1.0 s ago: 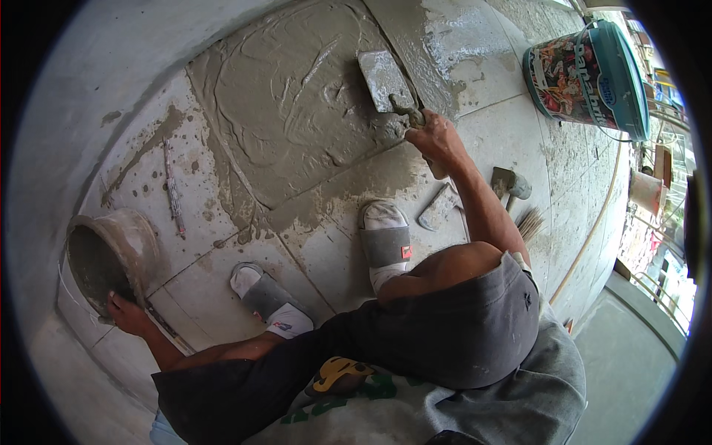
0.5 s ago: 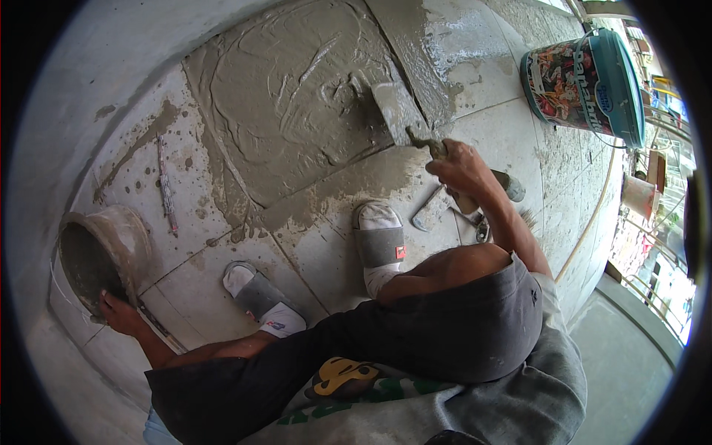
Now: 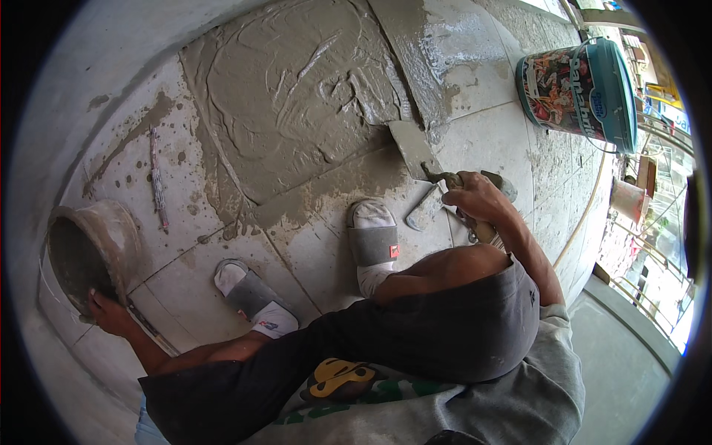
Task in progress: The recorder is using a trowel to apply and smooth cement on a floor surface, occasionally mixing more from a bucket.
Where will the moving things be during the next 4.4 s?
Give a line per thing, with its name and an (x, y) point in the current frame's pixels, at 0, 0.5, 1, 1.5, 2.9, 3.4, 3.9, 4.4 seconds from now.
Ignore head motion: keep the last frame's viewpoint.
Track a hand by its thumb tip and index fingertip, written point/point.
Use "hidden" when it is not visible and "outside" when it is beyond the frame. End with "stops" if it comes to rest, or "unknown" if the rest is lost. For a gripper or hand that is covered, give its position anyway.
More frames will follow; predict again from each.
wooden-handled trowel: (426, 169) (418, 164) (384, 115) (85, 209) (130, 159) (450, 125) (452, 126) (404, 146)
cement-stained mortar bucket: (93, 258) (94, 253) (93, 241) (86, 247) (99, 239) (97, 253) stops
left hand: (92, 290)/(90, 289) (92, 290)/(88, 291) (108, 291)/(105, 286) (98, 291)/(91, 288) (109, 305)/(114, 295) (124, 307)/(104, 307) (123, 319)/(106, 320) (101, 308)/(102, 310)
right hand: (450, 196)/(458, 194) (444, 192)/(451, 187) (427, 153)/(436, 138) (85, 223)/(78, 210) (127, 188)/(136, 149) (464, 172)/(467, 152) (467, 171)/(469, 153) (424, 163)/(428, 176)

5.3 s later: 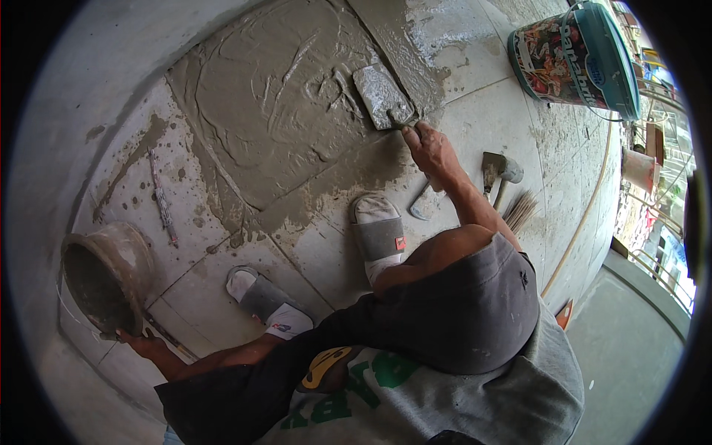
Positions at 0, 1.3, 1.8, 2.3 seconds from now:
wooden-handled trowel: (396, 117) (337, 113) (310, 126) (309, 128)
right hand: (405, 131)/(413, 135) (345, 128)/(360, 129) (330, 140)/(338, 134) (377, 118)/(370, 103)

